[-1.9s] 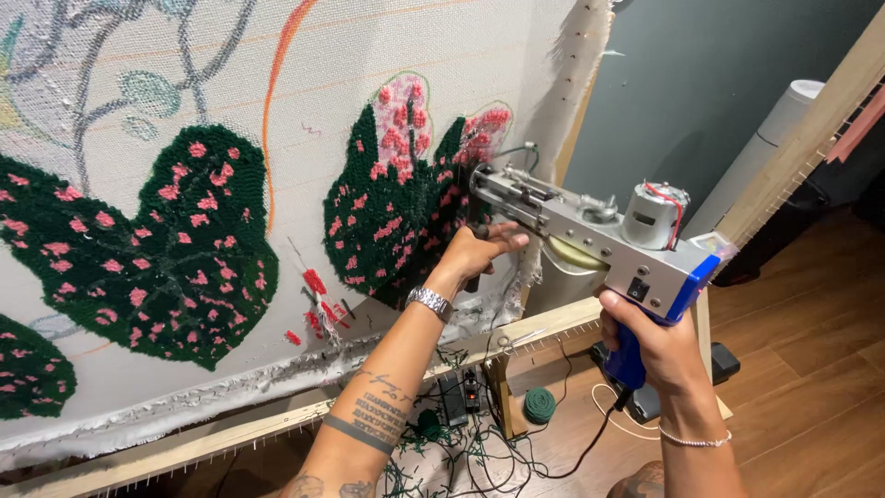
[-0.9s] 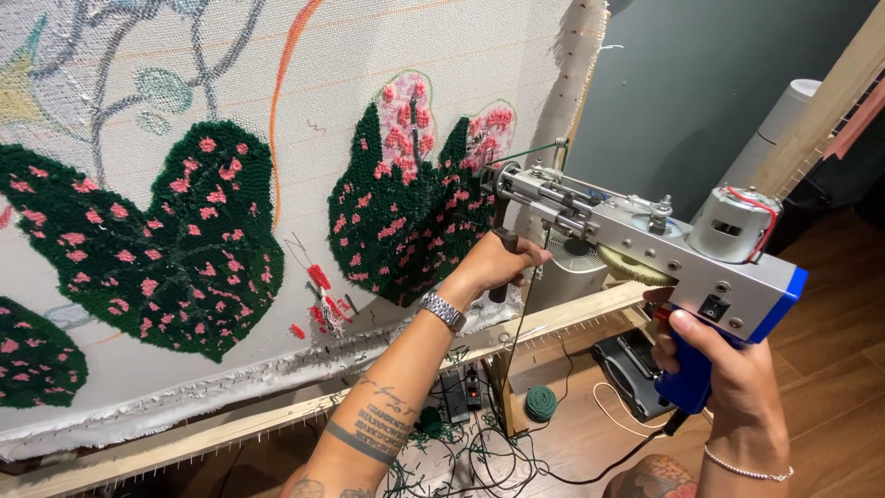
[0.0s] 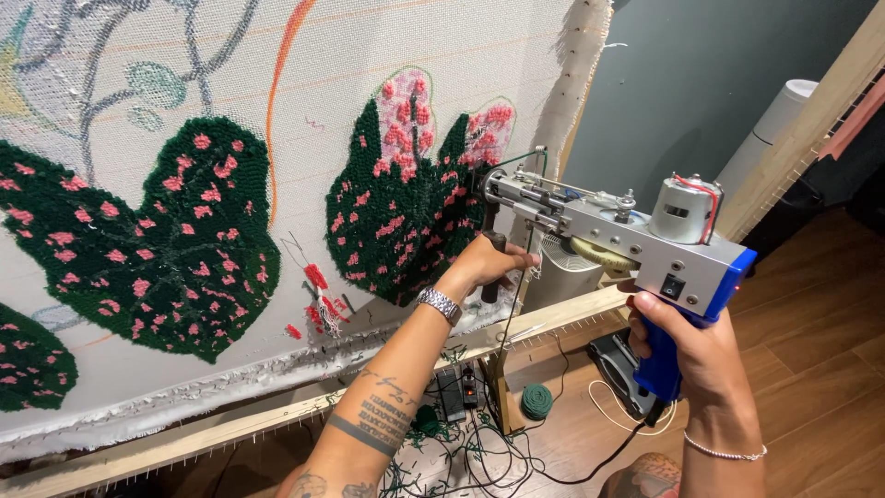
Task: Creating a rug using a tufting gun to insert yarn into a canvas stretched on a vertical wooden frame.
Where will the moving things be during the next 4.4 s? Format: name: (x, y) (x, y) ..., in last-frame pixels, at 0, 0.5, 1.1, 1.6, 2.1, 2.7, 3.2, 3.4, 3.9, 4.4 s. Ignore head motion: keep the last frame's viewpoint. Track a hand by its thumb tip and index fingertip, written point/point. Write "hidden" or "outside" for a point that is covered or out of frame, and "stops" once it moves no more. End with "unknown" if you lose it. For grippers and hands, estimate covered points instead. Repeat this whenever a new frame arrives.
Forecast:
silver and blue tufting gun: (622, 242) (596, 240) (602, 244) (664, 257) (641, 255) (629, 244) (609, 250) (606, 248) (650, 255) (669, 259)
left hand: (537, 260)/(529, 267) (530, 243)/(527, 236) (531, 241)/(528, 230) (552, 249)/(560, 252) (536, 266)/(536, 269) (542, 257)/(534, 265) (532, 249)/(532, 247) (533, 241)/(529, 231) (554, 249)/(556, 244) (546, 258)/(552, 265)
right hand: (641, 298)/(643, 281) (602, 300)/(612, 292) (610, 302)/(618, 291) (691, 321)/(696, 310) (668, 314)/(673, 303) (649, 302)/(647, 290) (623, 303)/(628, 298) (616, 302)/(622, 301) (675, 318)/(680, 302) (698, 319)/(697, 302)

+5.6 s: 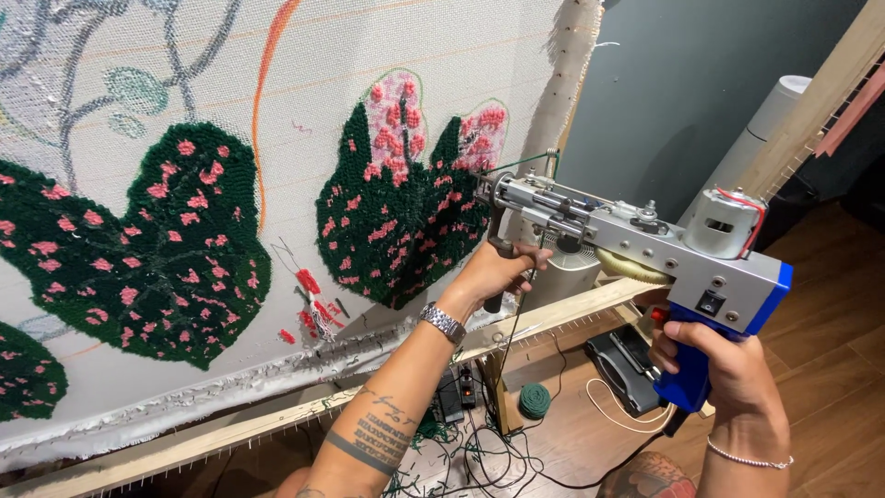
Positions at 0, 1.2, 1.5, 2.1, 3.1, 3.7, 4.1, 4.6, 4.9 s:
silver and blue tufting gun: (653, 253) (607, 247) (640, 253) (633, 249) (603, 255) (624, 255) (666, 269) (680, 264) (678, 262)
left hand: (538, 258)/(548, 256) (534, 244)/(530, 252) (547, 258)/(544, 262) (545, 256)/(545, 256) (529, 245)/(528, 246) (541, 245)/(532, 231) (554, 253)/(565, 254) (562, 259)/(565, 260) (558, 265)/(563, 263)
right hand: (673, 327)/(672, 306) (624, 319)/(619, 292) (662, 326)/(653, 299) (656, 322)/(642, 299) (617, 324)/(613, 309) (645, 328)/(641, 308) (695, 349)/(687, 326) (709, 349)/(705, 318) (709, 347)/(691, 299)

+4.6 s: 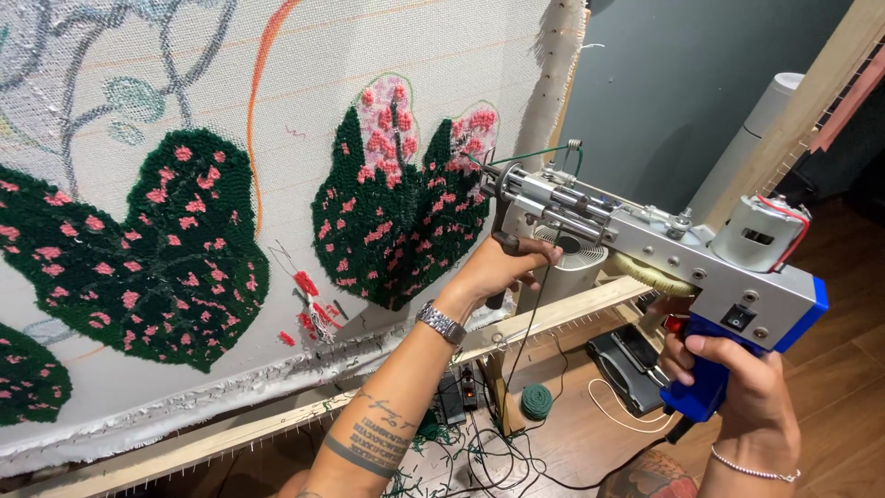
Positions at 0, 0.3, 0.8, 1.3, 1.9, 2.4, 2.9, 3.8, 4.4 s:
silver and blue tufting gun: (669, 260) (667, 258) (688, 279) (689, 274) (675, 258) (675, 263) (668, 270) (650, 281) (649, 288)
left hand: (553, 257)/(557, 258) (550, 263)/(555, 261) (462, 171)/(480, 173) (483, 222)/(507, 232) (546, 267)/(558, 241) (547, 262)/(556, 260) (541, 275)/(548, 279) (550, 289)/(551, 292) (527, 266)/(531, 265)
right hand: (698, 343)/(695, 313) (698, 341)/(680, 295) (729, 364)/(723, 326) (732, 360)/(714, 328) (715, 346)/(686, 314) (715, 348)/(680, 310) (708, 356)/(689, 322) (690, 362)/(674, 329) (668, 360)/(661, 341)

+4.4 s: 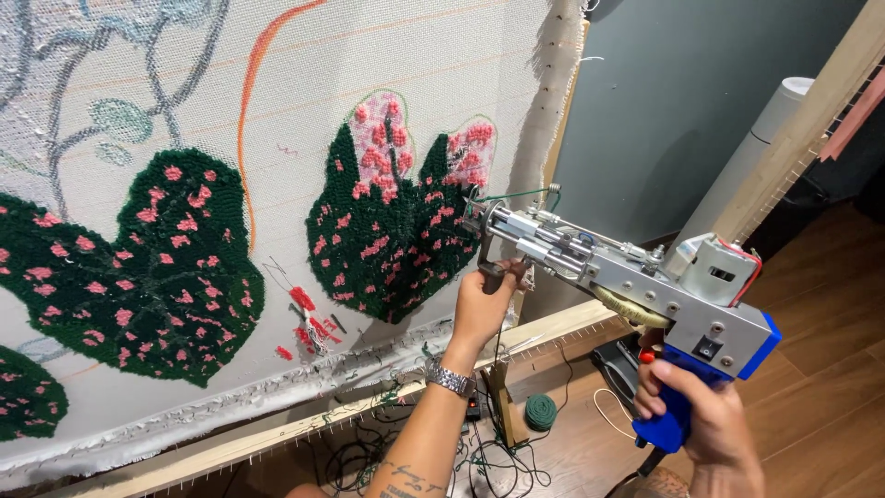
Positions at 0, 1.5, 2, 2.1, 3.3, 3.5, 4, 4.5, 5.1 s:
silver and blue tufting gun: (642, 295) (611, 272) (619, 272) (617, 270) (571, 262) (577, 263) (580, 263) (586, 263) (602, 271)
left hand: (520, 271)/(524, 270) (502, 256)/(506, 257) (506, 261)/(511, 262) (505, 260)/(510, 263) (486, 235)/(493, 241) (485, 241)/(493, 248) (490, 237)/(494, 243) (492, 235)/(498, 237) (498, 242)/(503, 240)
right hand: (661, 368)/(654, 348) (620, 329)/(629, 324) (630, 328)/(639, 322) (627, 327)/(637, 320) (580, 319)/(588, 318) (583, 321)/(590, 324) (588, 320)/(593, 317) (595, 321)/(600, 317) (609, 325)/(619, 314)

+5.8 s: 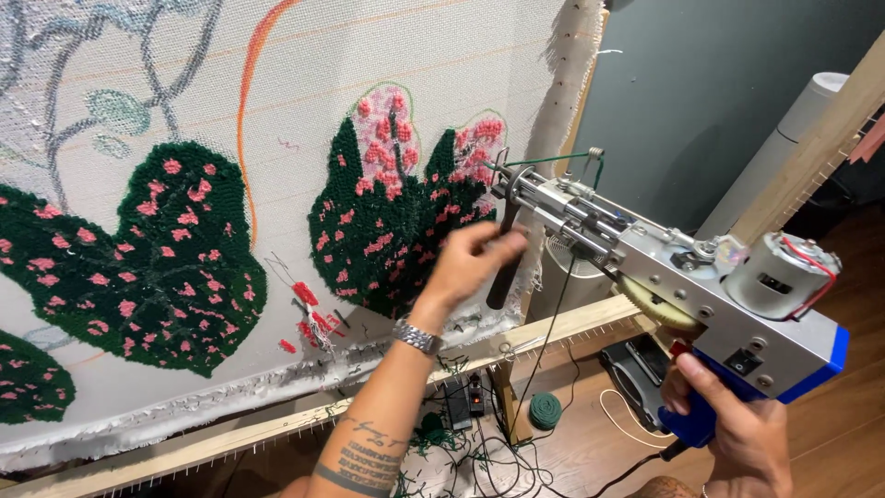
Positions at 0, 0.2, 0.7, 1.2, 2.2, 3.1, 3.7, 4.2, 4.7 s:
silver and blue tufting gun: (673, 290) (693, 288) (687, 293) (680, 298) (655, 292) (674, 300) (679, 295) (646, 273) (638, 263)
left hand: (515, 240)/(518, 234) (478, 189)/(465, 185) (457, 190)/(454, 191) (466, 186)/(461, 184) (539, 278)/(546, 269) (557, 276)/(562, 274) (552, 272)/(561, 272) (540, 267)/(533, 276) (541, 263)/(532, 266)
right hand: (686, 360)/(697, 341) (701, 359)/(709, 340) (700, 369)/(707, 360) (697, 375)/(703, 356) (666, 363)/(663, 348) (686, 372)/(671, 348) (691, 369)/(684, 346) (657, 345)/(663, 328) (647, 336)/(651, 322)

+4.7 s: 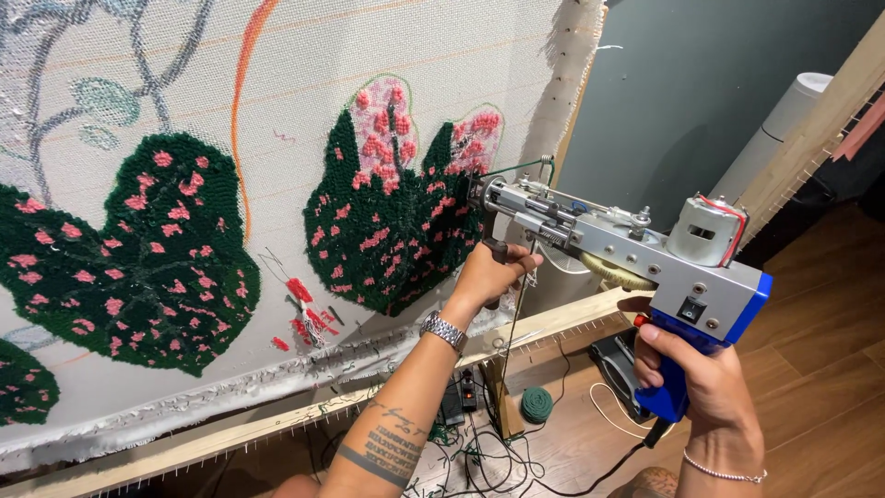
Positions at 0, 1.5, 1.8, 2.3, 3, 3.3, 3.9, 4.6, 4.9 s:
silver and blue tufting gun: (636, 260) (605, 255) (604, 264) (606, 266) (625, 257) (664, 274) (554, 269) (374, 295) (372, 308)
left hand: (539, 260)/(530, 264) (531, 247)/(524, 252) (528, 249)/(524, 250) (521, 250)/(519, 239) (526, 242)/(530, 238) (542, 255)/(548, 236) (444, 297)/(465, 287) (305, 347)/(317, 335) (308, 360)/(324, 353)
right hand: (647, 332)/(651, 318) (610, 326)/(608, 301) (612, 333)/(611, 316) (614, 332)/(610, 322) (631, 328)/(630, 316) (675, 348)/(668, 329) (707, 340)/(618, 296) (479, 200)/(489, 213) (463, 194)/(474, 199)

